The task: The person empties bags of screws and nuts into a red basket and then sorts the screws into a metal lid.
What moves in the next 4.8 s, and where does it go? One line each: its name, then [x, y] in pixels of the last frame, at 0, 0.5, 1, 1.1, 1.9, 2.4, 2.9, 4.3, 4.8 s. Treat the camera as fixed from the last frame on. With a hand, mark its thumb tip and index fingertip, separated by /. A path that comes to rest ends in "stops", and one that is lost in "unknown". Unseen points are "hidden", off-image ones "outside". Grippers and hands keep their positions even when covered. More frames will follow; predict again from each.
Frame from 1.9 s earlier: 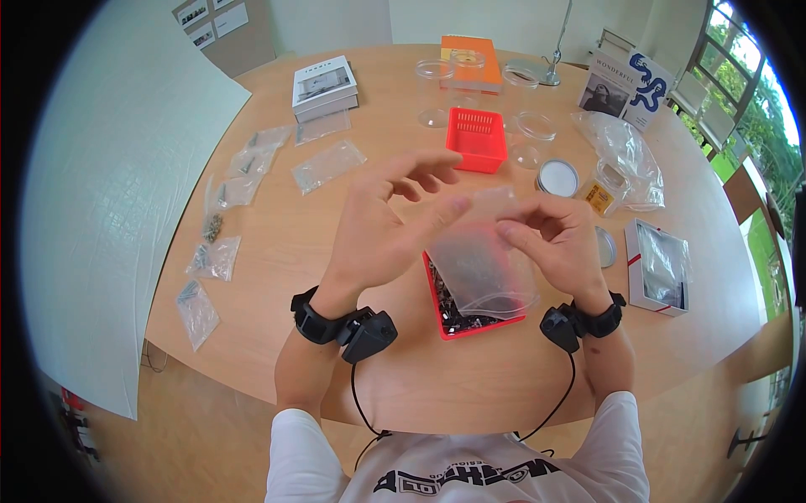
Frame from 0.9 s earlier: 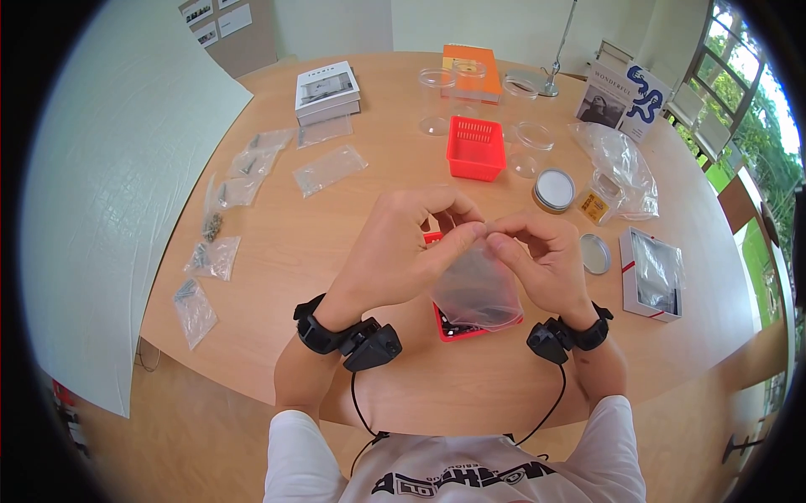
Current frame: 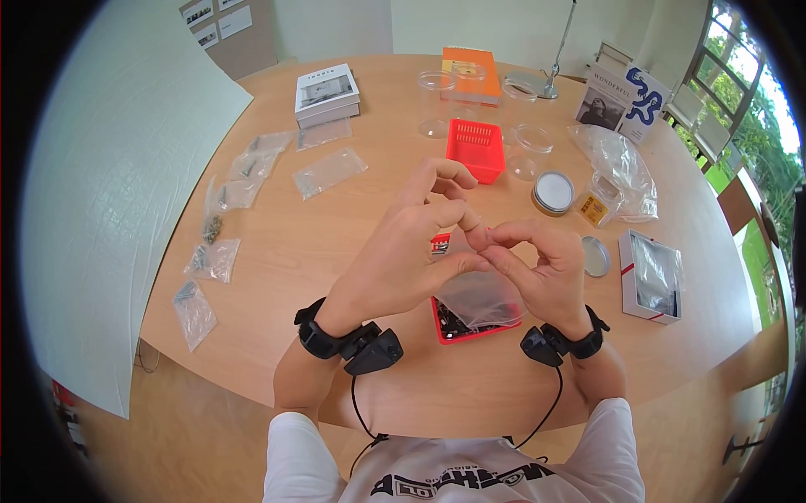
empty clear zip bag: [479, 287] [477, 286] [479, 299] [479, 303] [474, 302] [479, 300] [483, 307] [490, 280] [490, 282]
left hand: [487, 271]/[476, 249] [483, 271]/[472, 253] [490, 263]/[478, 251] [494, 264]/[480, 249] [499, 254]/[499, 237] [506, 263]/[509, 246] [504, 265]/[502, 250] [502, 248]/[522, 222] [495, 240]/[529, 212]
right hand: [486, 251]/[488, 237] [483, 253]/[488, 239] [493, 249]/[491, 239] [494, 248]/[493, 238] [507, 240]/[505, 226] [511, 245]/[516, 241] [512, 248]/[511, 241] [519, 240]/[509, 207] [552, 203]/[512, 200]

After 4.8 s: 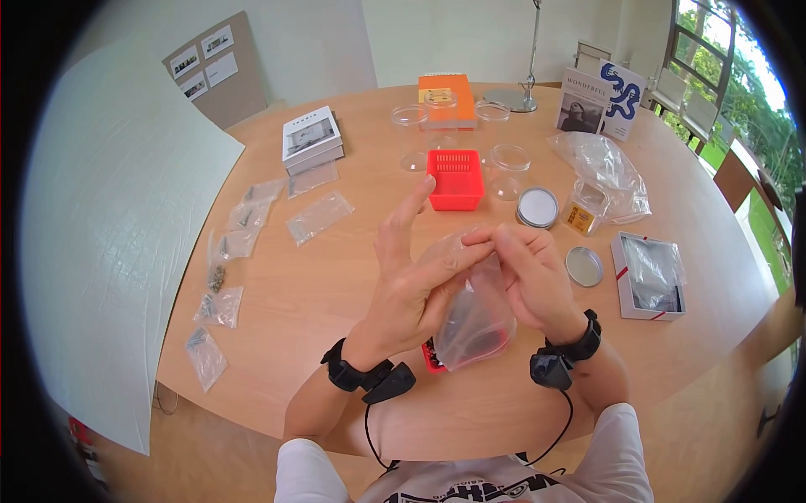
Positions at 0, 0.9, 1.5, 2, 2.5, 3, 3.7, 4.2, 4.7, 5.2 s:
empty clear zip bag: [475, 308] [470, 298] [484, 264] [484, 258] [495, 267] [518, 233] [653, 270] stops
left hand: [458, 273]/[484, 244] [458, 264]/[487, 240] [418, 253]/[385, 294] [397, 239]/[389, 276] [475, 224]/[474, 213] [474, 239]/[466, 225] [468, 269]/[455, 254] [480, 331]/[482, 283] outside [423, 498]/[505, 466]
right hand: [506, 231]/[467, 234] [535, 201]/[470, 228] [531, 203]/[495, 203] [510, 219]/[492, 200] [526, 253]/[526, 191] [578, 256]/[577, 243] [684, 252]/[691, 239] [643, 278]/[644, 253] [539, 260]/[533, 226] [457, 258]/[447, 234]

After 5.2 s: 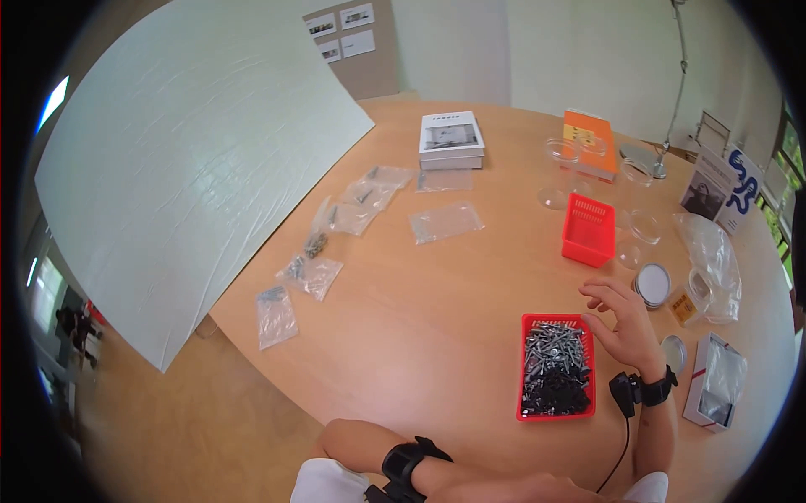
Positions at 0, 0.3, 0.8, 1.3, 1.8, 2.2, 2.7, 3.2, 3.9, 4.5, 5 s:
clear zip bag of brass-colored nuts: [319, 233] [319, 233] [319, 233] [318, 237] [404, 232] [537, 260] [582, 283] [591, 299] [596, 306] stops
left hand: outside outside [436, 442]/[486, 428] [320, 218]/[309, 217] [384, 201]/[384, 200] [532, 228]/[531, 226] [580, 251]/[582, 242] [592, 266]/[602, 263] [596, 274]/[609, 274] stops
right hand: [587, 318]/[587, 292] [592, 313]/[590, 291] [594, 314]/[591, 292] [605, 309]/[602, 288] [595, 301]/[592, 279] [589, 264]/[592, 238] [601, 263]/[601, 256] [611, 270]/[602, 274] [618, 271]/[612, 278] [613, 280]/[605, 284] [615, 288]/[609, 289]

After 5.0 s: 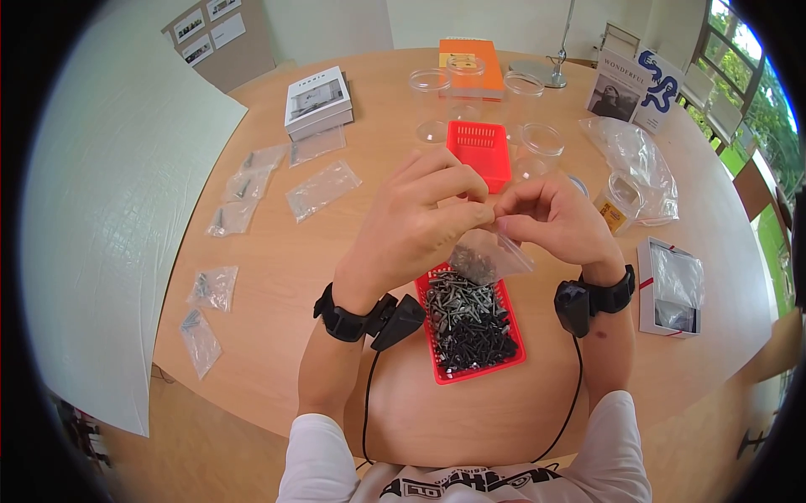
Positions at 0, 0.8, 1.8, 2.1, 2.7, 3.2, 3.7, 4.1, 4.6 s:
clear zip bag of brass-colored nuts: [489, 251] [489, 254] [449, 233] [450, 242] [508, 226] [499, 267] [483, 263] [475, 252] [482, 253]
left hand: [472, 220]/[483, 218] [481, 230]/[482, 219] [456, 194]/[450, 191] [463, 165]/[462, 165] [458, 237]/[429, 203] [464, 292]/[458, 246] [455, 301]/[457, 267] stops
right hand: [498, 224]/[492, 226] [495, 224]/[494, 226] [514, 169]/[498, 171] [503, 237]/[496, 215] [538, 250]/[528, 223] [527, 262]/[519, 246] [499, 272]/[485, 246] [498, 257]/[482, 227] [505, 276]/[492, 235]

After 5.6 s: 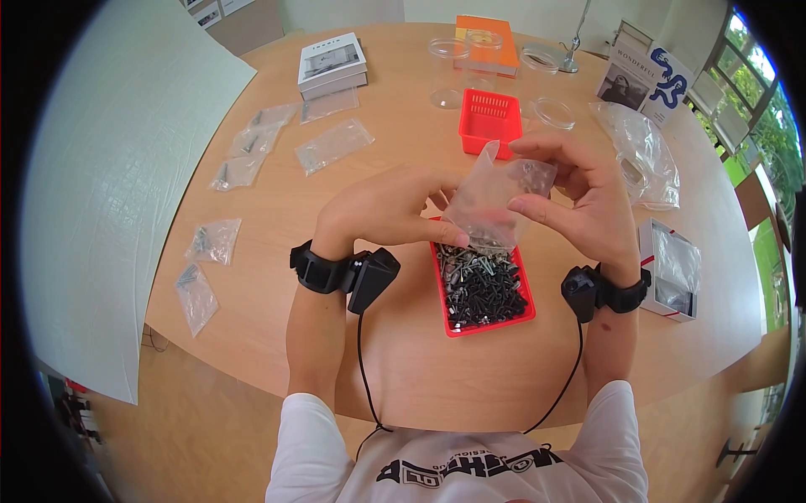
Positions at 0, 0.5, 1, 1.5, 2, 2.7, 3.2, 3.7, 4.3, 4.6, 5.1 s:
clear zip bag of brass-colored nuts: [494, 199] [491, 198] [497, 187] [494, 199] [493, 192] [502, 201] [461, 191] [495, 161] [497, 179] [481, 190] [490, 198]
left hand: [468, 246]/[474, 201] [479, 194]/[486, 159] [469, 161]/[472, 139] [473, 166]/[465, 147] [459, 136]/[452, 136] [455, 133]/[456, 125] [439, 126]/[438, 116] [436, 123]/[424, 121] [470, 148]/[458, 119] [479, 157]/[481, 149] [492, 173]/[503, 165]
right hand: [513, 203]/[516, 151] [509, 201]/[515, 137] [524, 172]/[533, 149] [531, 150]/[531, 144] [540, 141]/[540, 141] [552, 143]/[547, 128] [500, 193]/[502, 179] [558, 132]/[554, 122] [531, 158]/[531, 145] [518, 173]/[522, 160] [517, 182]/[523, 170]

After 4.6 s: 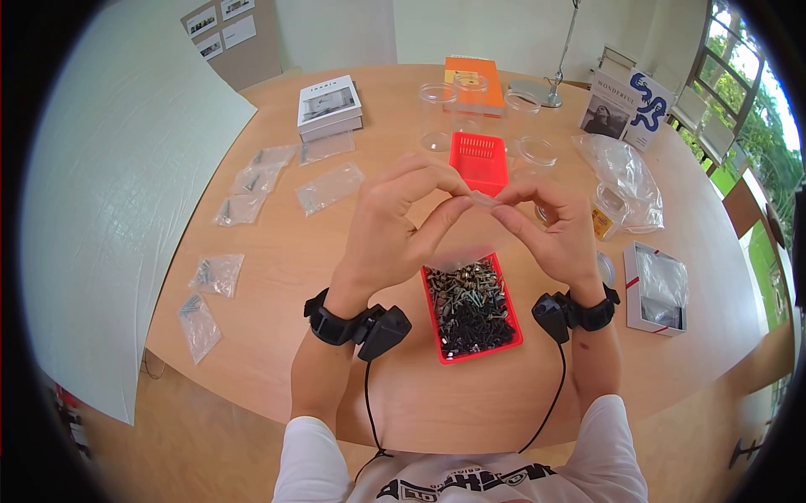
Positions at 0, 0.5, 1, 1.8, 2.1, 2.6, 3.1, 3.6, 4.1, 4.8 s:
clear zip bag of brass-colored nuts: [463, 230] [473, 236] [483, 242] [493, 234] [498, 239] [489, 245] [486, 271] [607, 271] [666, 281] [661, 281]
left hand: [461, 202]/[462, 195] [472, 215]/[481, 209] [466, 222]/[473, 215] [431, 194]/[433, 187] [458, 204]/[458, 194] [460, 206]/[468, 192] [475, 216]/[472, 211] [490, 250]/[483, 239] [488, 267]/[471, 252] [423, 214]/[411, 205]
right hand: [496, 214]/[499, 202] [495, 222]/[499, 211] [513, 233]/[519, 222] [551, 203]/[550, 198] [532, 203]/[530, 193] [510, 210]/[510, 199] [508, 215]/[505, 205] [624, 230]/[623, 219] [678, 288]/[693, 268] [662, 263]/[670, 232]

